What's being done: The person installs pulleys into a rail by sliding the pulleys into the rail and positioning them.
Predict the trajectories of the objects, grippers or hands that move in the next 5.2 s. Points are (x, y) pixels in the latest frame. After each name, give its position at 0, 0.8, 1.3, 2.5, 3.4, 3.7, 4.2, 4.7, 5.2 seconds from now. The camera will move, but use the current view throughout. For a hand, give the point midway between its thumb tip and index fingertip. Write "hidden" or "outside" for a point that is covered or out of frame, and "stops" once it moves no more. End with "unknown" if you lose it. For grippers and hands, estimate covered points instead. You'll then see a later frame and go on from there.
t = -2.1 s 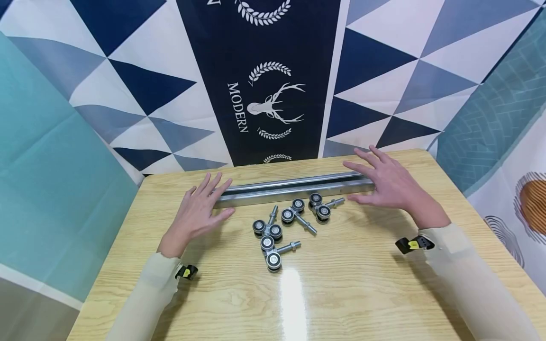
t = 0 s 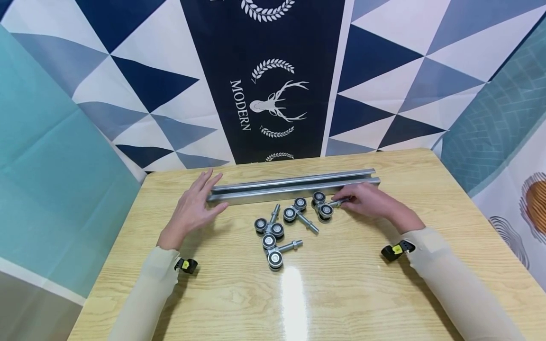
metal pulley with wheels and bolt: (325, 206) (325, 205) (331, 204) (350, 203) stops
right hand: (346, 204) (348, 205) (356, 200) (360, 193) stops

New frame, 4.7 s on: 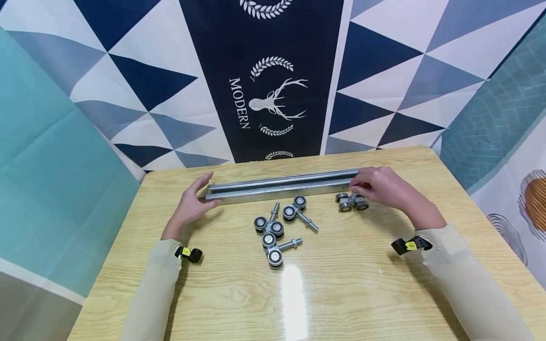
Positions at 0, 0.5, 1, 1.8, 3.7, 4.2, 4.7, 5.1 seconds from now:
metal pulley with wheels and bolt: (352, 200) (351, 200) (352, 200) (352, 200) hidden (354, 196) (361, 186) (367, 178)

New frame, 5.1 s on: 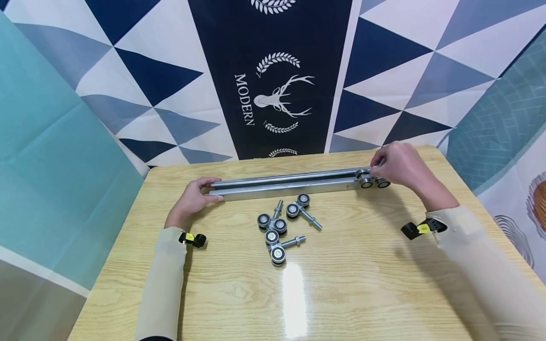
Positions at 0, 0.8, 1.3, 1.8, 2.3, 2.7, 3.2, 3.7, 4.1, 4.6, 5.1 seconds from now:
metal pulley with wheels and bolt: (372, 177) (385, 168) (392, 168) (398, 168) (396, 173) (394, 177) (393, 178) (392, 179) (388, 179) (385, 180) (379, 176)
right hand: (383, 170) (397, 159) (402, 158) (407, 160) (405, 165) (401, 168) (398, 169) (395, 169) (388, 169) (384, 169) (376, 171)

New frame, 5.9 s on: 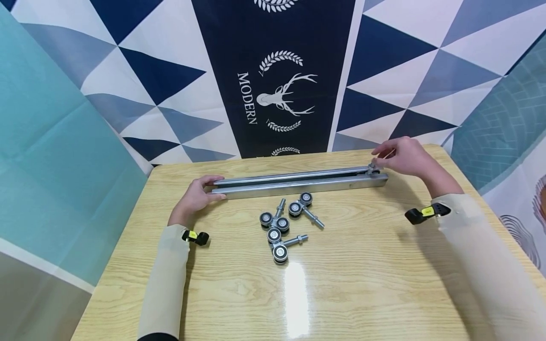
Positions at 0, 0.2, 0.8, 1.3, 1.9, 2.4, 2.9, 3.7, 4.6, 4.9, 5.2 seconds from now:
metal pulley with wheels and bolt: (373, 168) (372, 168) (371, 168) (362, 170) (350, 171) (341, 171) (330, 172) (316, 173) (299, 176) (294, 177) (286, 177)
right hand: (381, 160) (381, 162) (380, 162) (370, 163) (358, 165) (350, 166) (338, 168) (324, 169) (306, 171) (301, 171) (293, 172)

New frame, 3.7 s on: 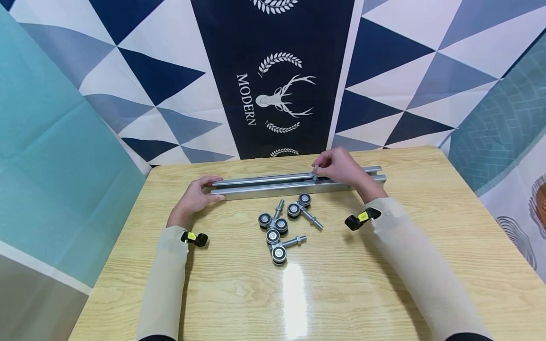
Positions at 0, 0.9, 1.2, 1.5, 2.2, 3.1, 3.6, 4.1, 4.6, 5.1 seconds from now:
metal pulley with wheels and bolt: (315, 174) (298, 176) (293, 177) (285, 178) (268, 181) (251, 183) (240, 185) (231, 185) stops
right hand: (323, 170) (305, 172) (300, 172) (292, 173) (274, 175) (256, 177) (243, 178) (234, 178) stops

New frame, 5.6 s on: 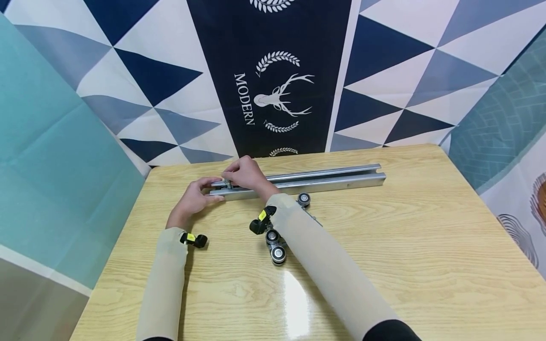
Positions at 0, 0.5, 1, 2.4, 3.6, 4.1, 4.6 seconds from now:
right hand: (231, 175) (228, 176) (231, 173) (249, 159) (294, 166) (311, 163) (327, 156)

